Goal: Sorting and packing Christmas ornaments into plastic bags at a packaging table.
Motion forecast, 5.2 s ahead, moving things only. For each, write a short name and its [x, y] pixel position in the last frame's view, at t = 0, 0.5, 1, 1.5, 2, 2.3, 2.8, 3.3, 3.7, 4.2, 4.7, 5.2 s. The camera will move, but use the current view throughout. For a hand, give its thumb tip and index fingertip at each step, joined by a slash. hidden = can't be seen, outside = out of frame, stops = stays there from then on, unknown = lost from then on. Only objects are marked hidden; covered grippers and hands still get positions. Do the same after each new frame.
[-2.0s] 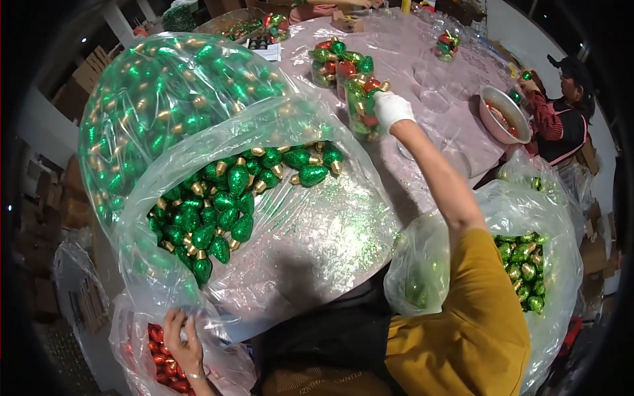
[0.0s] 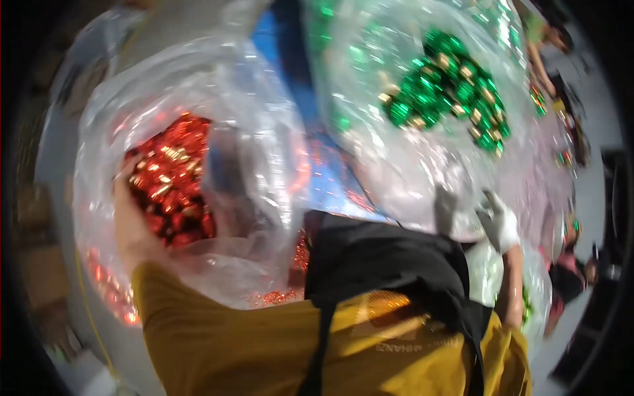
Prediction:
clear plastic tub: [464, 198] [421, 184] [445, 161] [439, 162] [434, 164] [434, 164] [434, 164] [434, 164] [434, 164] [440, 175] [452, 177] [453, 181]
red glitter bulb ornament: hidden [150, 179] [134, 156] [242, 125] [375, 113] [431, 116] [470, 155] [474, 219] stops
dark green glitter bulb ornament: hidden hidden hidden hidden hidden [421, 62] [478, 130] [460, 141] [433, 157] [435, 154] [489, 161] [472, 179]
lime green glitter bulb ornament: hidden hidden hidden hidden hidden hidden [522, 176] [507, 183] [485, 185] [487, 167] [475, 207] [475, 207]
left hand: [115, 172]/[115, 169] [155, 194]/[150, 182] [152, 131]/[135, 127] [377, 80]/[380, 67] [364, 96]/[372, 77] [427, 79]/[421, 44] [470, 141]/[477, 110] [458, 157]/[464, 122] [432, 170]/[425, 134] [440, 169]/[435, 138] [502, 172]/[490, 150] [460, 193]/[462, 171]
right hand: [475, 201]/[475, 181] [459, 203]/[450, 192] [477, 215]/[477, 204] [485, 263]/[488, 254] [481, 259]/[480, 252] [489, 264]/[489, 255] [478, 170]/[516, 145] [469, 183]/[499, 146] [459, 192]/[469, 148] [470, 173]/[462, 146] [477, 188]/[475, 169] [486, 204]/[480, 193]

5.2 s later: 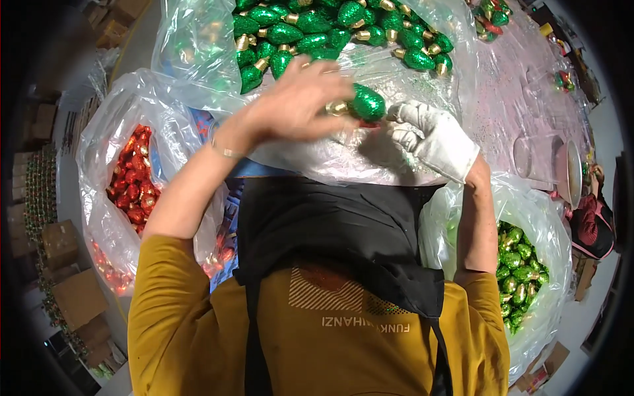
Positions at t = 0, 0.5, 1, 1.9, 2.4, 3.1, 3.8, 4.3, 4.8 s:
clear plastic tub: [359, 114] [348, 136] [339, 129] [345, 133] [363, 145] [353, 132] [350, 129] [303, 119] [312, 110]
dark green glitter bulb ornament: [366, 103] [366, 103] [339, 123] [348, 118] [365, 130] hidden hidden [326, 111] [326, 111]
left hand: [346, 124]/[348, 97] [313, 154]/[321, 148] [307, 159]/[325, 149] [308, 154]/[323, 147] [329, 163]/[344, 152] [336, 169]/[353, 161] [330, 165]/[346, 155] [274, 151]/[285, 134] [135, 154]/[132, 145]
right hand: [397, 132]/[389, 120] [384, 137]/[379, 131] [347, 116]/[347, 113] [362, 130]/[354, 121] [380, 141]/[372, 128] [369, 134]/[367, 121] [350, 118]/[348, 113] [495, 164]/[495, 151] [484, 234]/[474, 229]

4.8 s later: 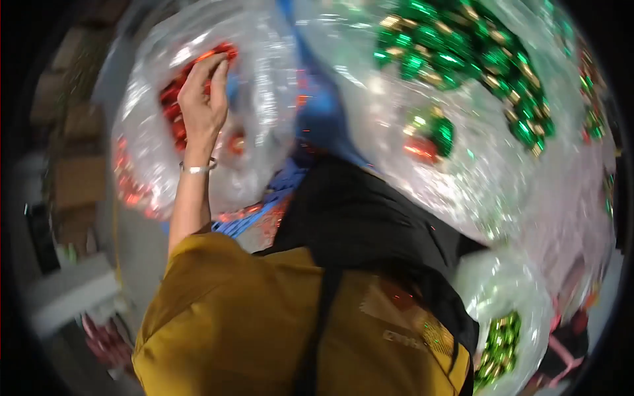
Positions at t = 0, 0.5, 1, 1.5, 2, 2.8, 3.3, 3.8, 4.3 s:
clear plastic tub: [428, 134] [428, 134] [428, 134] [428, 134] [428, 134] [410, 102] [411, 100] [407, 99] [420, 121]
red glitter bulb ornament: hidden [200, 121] [412, 77] [443, 131] [420, 113] [402, 96] [407, 94] stops
lime green glitter bulb ornament: hidden hidden [555, 244] hidden hidden [487, 134] [483, 137] [467, 133] [450, 129]
dark green glitter bulb ornament: hidden hidden hidden hidden hidden [473, 70] [448, 87] [440, 108] [430, 129]
left hand: [217, 74]/[217, 63] [203, 126]/[206, 110] [394, 96]/[426, 45] [460, 140]/[460, 120] [439, 130]/[437, 115] [420, 97]/[429, 89] [420, 73]/[436, 62] [412, 50]/[422, 39] [406, 112]/[419, 110]
right hand: [485, 298]/[479, 289] [490, 262]/[492, 257] [541, 264]/[554, 254] [493, 131]/[498, 126] [513, 114]/[519, 108] [473, 89]/[480, 64] [447, 89]/[458, 67] [430, 100]/[431, 94] [427, 77]/[425, 76]

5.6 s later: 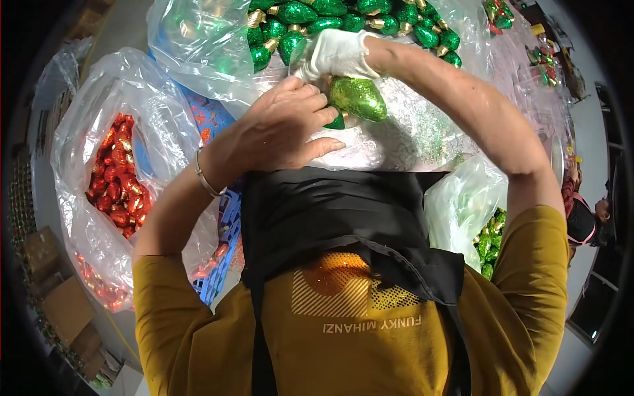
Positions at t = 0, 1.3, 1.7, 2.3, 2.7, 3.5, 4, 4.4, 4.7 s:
clear plastic tub: [325, 101] [318, 100] [323, 100] [319, 85] [311, 88] [311, 93] [321, 90] [323, 85] [322, 84]
lime green glitter bulb ornament: [358, 98] [336, 114] [340, 116] [337, 106] hidden hidden [320, 76] [322, 76] [328, 78]
left hand: [332, 144]/[328, 121] [304, 129]/[308, 116] [302, 118]/[307, 110] [297, 122]/[300, 116] [291, 123]/[291, 118] [305, 75]/[303, 70] [309, 77]/[304, 74] [310, 71]/[311, 67] [316, 64]/[314, 66]
right hand: [309, 77]/[311, 74] [353, 109]/[347, 106] [343, 98]/[335, 93] [323, 91]/[324, 83] [302, 90]/[297, 79] [338, 107]/[333, 101] [338, 103]/[339, 98] [345, 99]/[341, 101] [342, 91]/[339, 95]

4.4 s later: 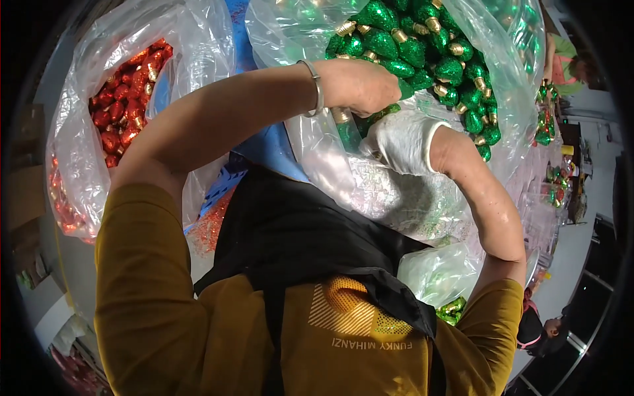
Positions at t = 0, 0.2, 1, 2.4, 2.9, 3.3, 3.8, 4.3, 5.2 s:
clear plastic tub: [367, 121] [366, 120] [375, 118] [350, 131] [357, 133] [365, 131] stops
lime green glitter bulb ornament: [376, 117] [380, 123] [394, 144] stops
lime green glitter bulb ornament: hidden hidden hidden hidden hidden [477, 284] [470, 218] [450, 141] [438, 156]
red glitter bulb ornament: hidden hidden hidden hidden hidden hidden [136, 127] [128, 79] [374, 135]
dark green glitter bulb ornament: hidden hidden hidden hidden hidden hidden hidden [474, 99] [450, 141]
left hand: [364, 103]/[366, 99] [373, 101]/[370, 101] [374, 99]/[381, 88] [341, 122]/[374, 101] [362, 121]/[395, 107] [136, 91]/[133, 85] [146, 133]/[146, 127] [137, 98]/[122, 60] [366, 147]/[387, 124]
right hand: [384, 148]/[379, 148] [384, 139]/[379, 140] [410, 128]/[399, 121] [437, 278]/[435, 274] [432, 280]/[437, 275] [496, 273]/[491, 259] [441, 88]/[442, 80] [459, 106]/[467, 97] [427, 110]/[430, 74]

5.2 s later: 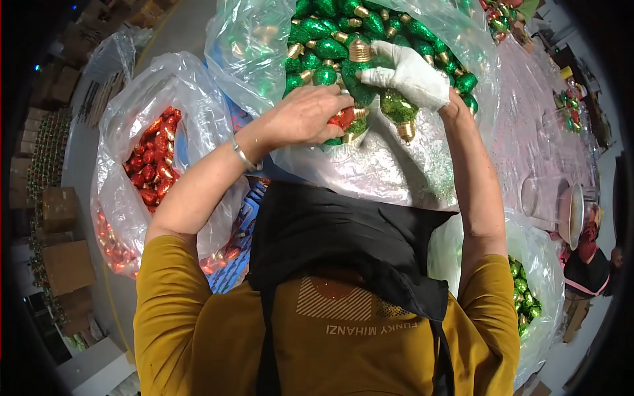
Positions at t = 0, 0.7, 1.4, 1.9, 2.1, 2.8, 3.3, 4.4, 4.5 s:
clear plastic tub: [342, 119] [344, 127] [344, 122] [338, 124] [337, 124] [348, 115] [380, 123] [508, 46] [508, 46]
clear plastic tub: [542, 198] [542, 198] [542, 198] [542, 198] [542, 198] [542, 198] [542, 198] [546, 212] [539, 195]
lime green glitter bulb ornament: [398, 109] [401, 117] [341, 79] [333, 99] [329, 106] [333, 89] [385, 92] hidden hidden
red glitter bulb ornament: [343, 118] [352, 134] [356, 134] [349, 132] [354, 132] [340, 126] [371, 125] hidden hidden
dark green glitter bulb ornament: [358, 77] [358, 108] [342, 109] [342, 109] [342, 109] [342, 109] [435, 105] hidden hidden
left hand: [336, 128]/[347, 104] [351, 157]/[356, 129] [352, 153]/[354, 126] [345, 154]/[343, 134] [347, 154]/[344, 134] [325, 106]/[330, 85] [357, 90]/[363, 58] [167, 141]/[164, 145] [150, 174]/[147, 177]
right hand: [360, 75]/[360, 50] [354, 103]/[364, 90] [323, 32]/[332, 35] [334, 53]/[342, 64] [323, 71]/[336, 75] [359, 90]/[362, 87] [400, 158]/[398, 149] [559, 212]/[561, 208] [551, 191]/[551, 184]

